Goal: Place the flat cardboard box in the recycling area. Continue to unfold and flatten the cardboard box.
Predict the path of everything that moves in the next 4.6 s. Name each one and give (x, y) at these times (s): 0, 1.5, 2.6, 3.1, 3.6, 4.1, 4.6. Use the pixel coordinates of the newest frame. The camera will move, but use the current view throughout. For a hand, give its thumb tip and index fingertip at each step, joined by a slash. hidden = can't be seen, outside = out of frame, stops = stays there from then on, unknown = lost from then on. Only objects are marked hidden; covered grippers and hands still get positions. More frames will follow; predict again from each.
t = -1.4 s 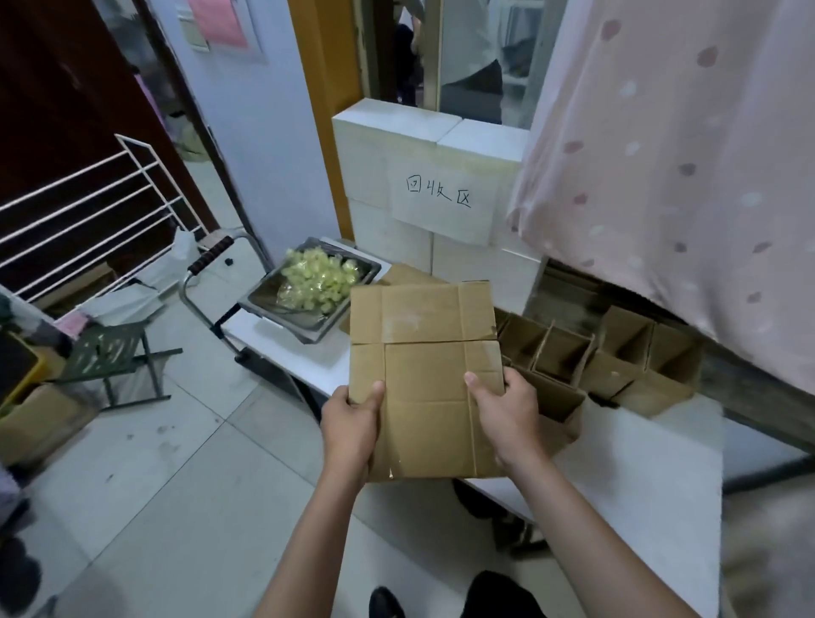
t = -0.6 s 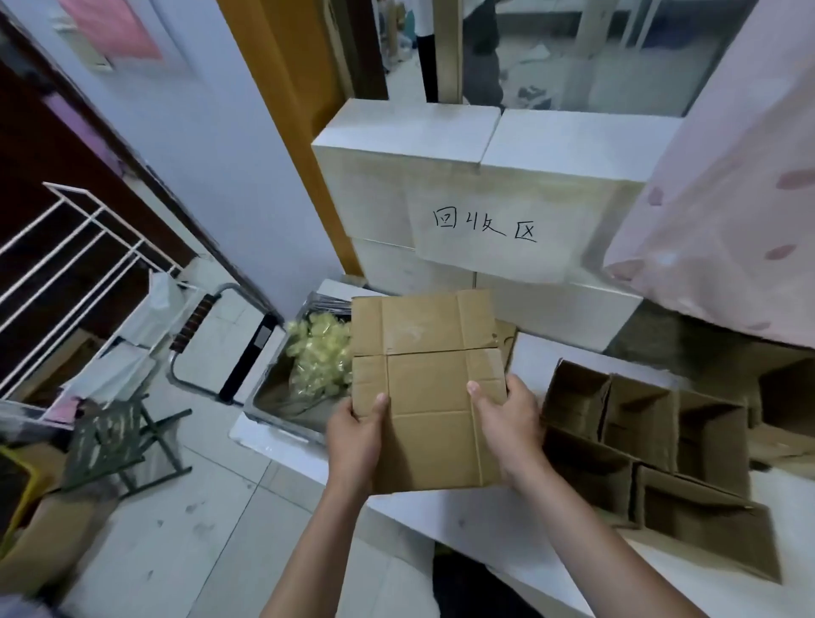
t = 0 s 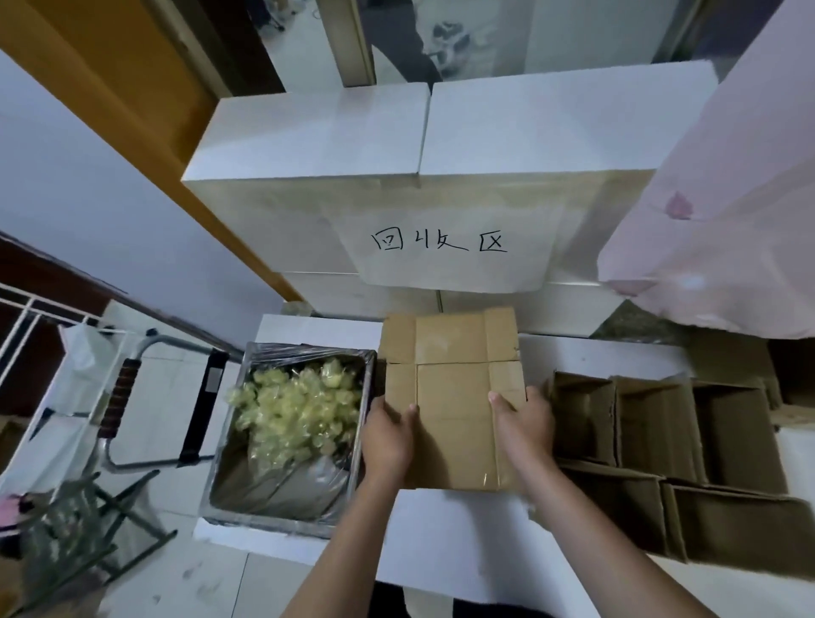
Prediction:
flattened brown cardboard box: (452, 396) (427, 384) stops
left hand: (413, 405)/(398, 411) (420, 400)/(405, 368) (424, 400)/(416, 369) (430, 455)/(417, 438) (500, 609)/(485, 564) outside outside
right hand: (493, 393)/(505, 397) (464, 392)/(491, 380) (437, 391)/(461, 368) (463, 460)/(486, 437) outside/(591, 603) outside outside

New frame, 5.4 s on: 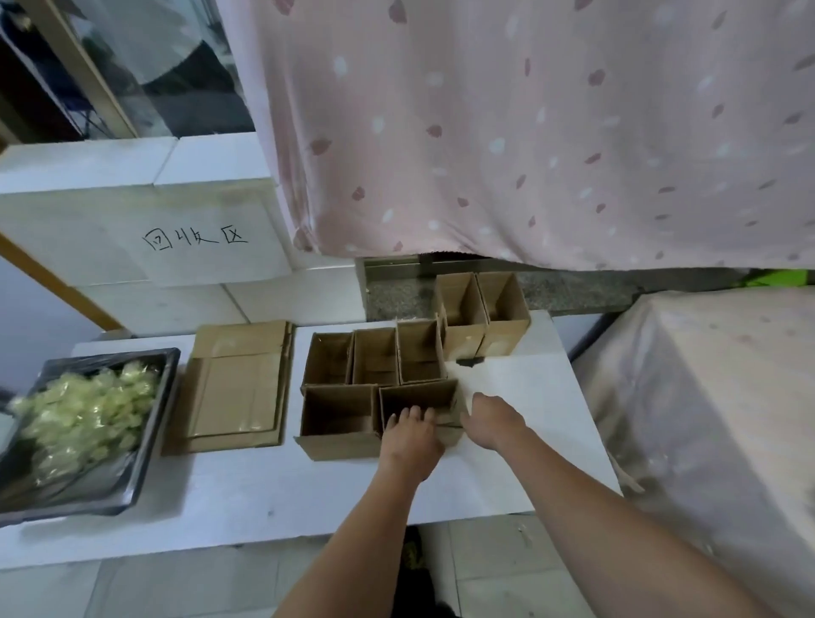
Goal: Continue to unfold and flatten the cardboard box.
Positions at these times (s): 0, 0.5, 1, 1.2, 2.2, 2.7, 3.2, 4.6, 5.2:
small open cardboard box: (422, 408) (426, 411) (488, 403) (537, 398) (546, 419) (545, 417) (557, 414) (547, 412) (558, 415)
piece of clear yellowish packing tape: hidden hidden hidden hidden hidden hidden (603, 405) (599, 381) (587, 403)
left hand: (433, 435)/(428, 405) (439, 440)/(447, 435) (508, 419)/(513, 417) (542, 417)/(553, 414) (574, 437)/(542, 401) (573, 428)/(536, 411) (581, 432)/(543, 395) (537, 443)/(529, 382) (565, 419)/(534, 383)
right hand: (465, 408)/(474, 408) (473, 410)/(472, 410) (515, 381)/(519, 382) (570, 426)/(563, 350) (555, 421)/(554, 402) (554, 413)/(556, 414) (613, 388)/(615, 391) (613, 371)/(606, 370) (586, 394)/(576, 397)

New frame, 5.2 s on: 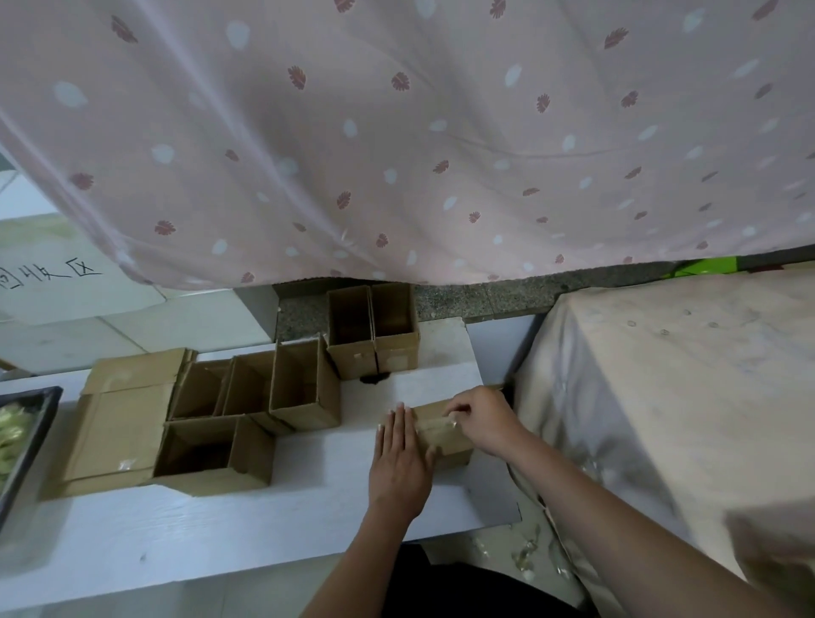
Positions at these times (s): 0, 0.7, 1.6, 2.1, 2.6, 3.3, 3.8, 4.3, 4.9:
piece of clear yellowish packing tape: (453, 422) (436, 420) (435, 428) (435, 432) (433, 434) (469, 422) (459, 433) (479, 422) (488, 426)
left hand: (433, 441)/(404, 403) (431, 444)/(404, 408) (431, 444)/(403, 409) (430, 443)/(402, 409) (438, 445)/(404, 409) (438, 445)/(404, 409) (438, 447)/(404, 410) (436, 447)/(403, 410) (423, 467)/(393, 416)
right hand: (453, 412)/(442, 417) (436, 419)/(416, 409) (451, 411)/(450, 409) (449, 426)/(443, 429) (447, 438)/(436, 423) (478, 418)/(478, 424) (464, 434)/(454, 429) (490, 424)/(495, 418) (483, 441)/(475, 424)

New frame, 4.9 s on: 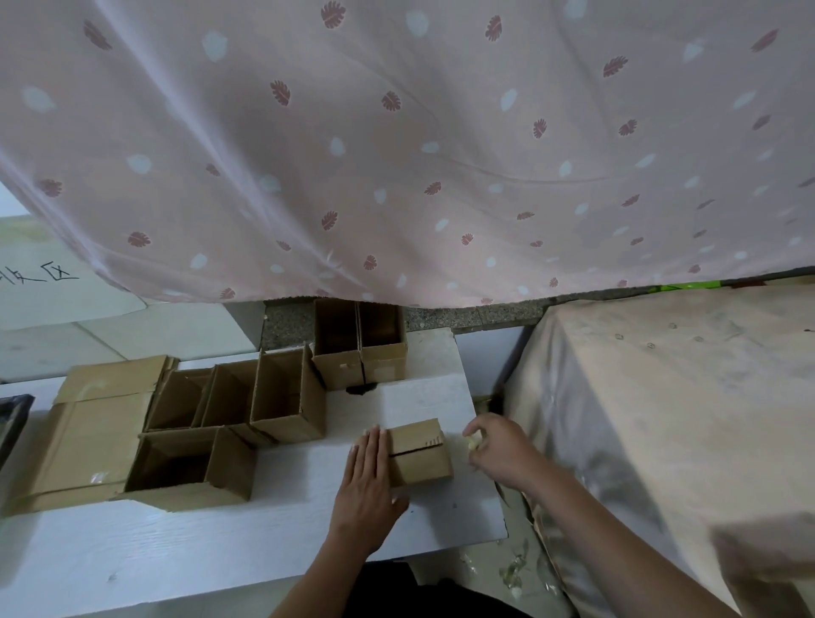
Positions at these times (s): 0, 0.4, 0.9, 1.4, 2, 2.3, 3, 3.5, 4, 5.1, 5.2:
small open cardboard box: (407, 455) (402, 450) (434, 424) (418, 451) (420, 443) (423, 444) (420, 444) (421, 442) (430, 446) (402, 452) (402, 452)
piece of clear yellowish packing tape: (475, 441) (449, 428) (453, 409) (435, 424) (435, 436) (437, 438) (432, 434) (443, 428) (454, 419) (13, 543) outside
left hand: (409, 482)/(379, 430) (435, 466)/(421, 399) (443, 460)/(408, 400) (405, 483)/(380, 423) (430, 450)/(389, 407) (431, 458)/(394, 413) (442, 458)/(408, 420) (440, 460)/(409, 432) (424, 431)/(401, 402) outside outside
right hand: (470, 456)/(462, 438) (451, 436)/(445, 426) (433, 420)/(445, 408) (419, 438)/(416, 419) (435, 448)/(428, 435) (445, 446)/(428, 434) (435, 428)/(421, 421) (430, 437)/(443, 422) (447, 422)/(441, 413) (4, 547)/(19, 520) outside

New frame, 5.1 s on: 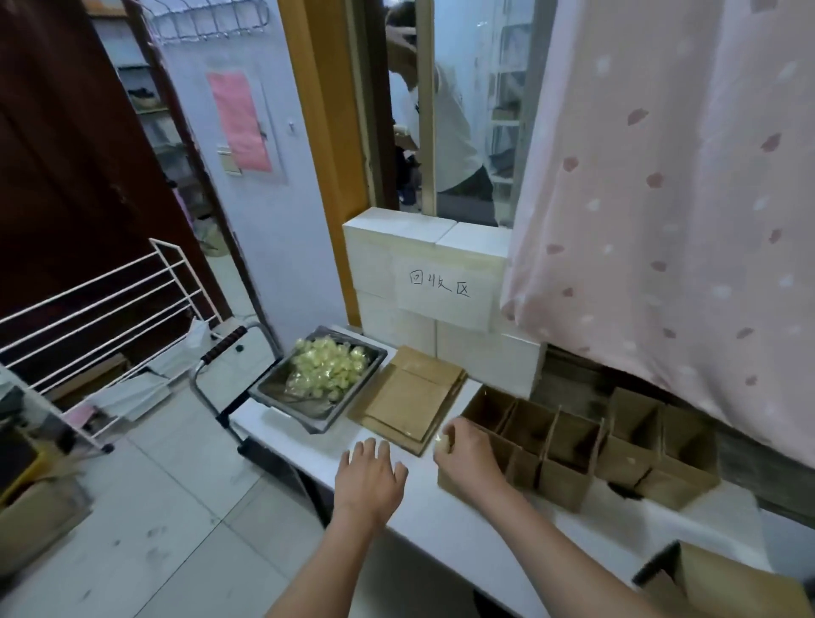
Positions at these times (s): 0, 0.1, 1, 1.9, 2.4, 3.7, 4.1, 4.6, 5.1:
piece of clear yellowish packing tape: (442, 441) (412, 430) (330, 346) hidden hidden hidden hidden hidden hidden
left hand: (395, 459)/(383, 446) (366, 451)/(356, 443) (287, 355)/(286, 355) (325, 325)/(328, 323) (336, 328)/(338, 327) (460, 435)/(466, 428) (591, 539)/(579, 516) (660, 582)/(644, 554) (665, 551)/(642, 538)
right hand: (442, 441)/(445, 429) (409, 432)/(418, 412) (325, 346)/(331, 339) (365, 343)/(373, 339) (352, 333)/(370, 335) (480, 446)/(507, 457) (611, 556)/(651, 565) (708, 614)/outside (697, 579)/(724, 541)

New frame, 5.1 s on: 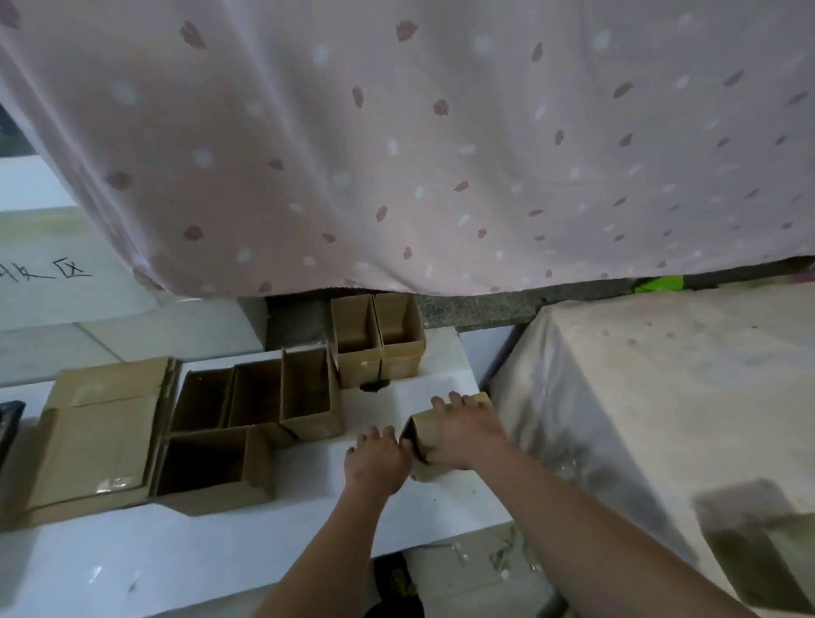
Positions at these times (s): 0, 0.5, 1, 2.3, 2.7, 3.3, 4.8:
small open cardboard box: (446, 436) (451, 431) (407, 389) (418, 437) (423, 432) (428, 432) (432, 436)
left hand: (403, 437)/(389, 431) (389, 423)/(398, 447) (384, 370)/(404, 390) (412, 433)/(406, 437) (391, 417)/(391, 426) (407, 410)/(367, 378) (394, 403)/(394, 417)
right hand: (426, 448)/(437, 398) (442, 450)/(422, 403) (400, 429)/(430, 366) (423, 429)/(428, 426) (461, 427)/(457, 421) (455, 414)/(451, 413) (469, 415)/(468, 406)

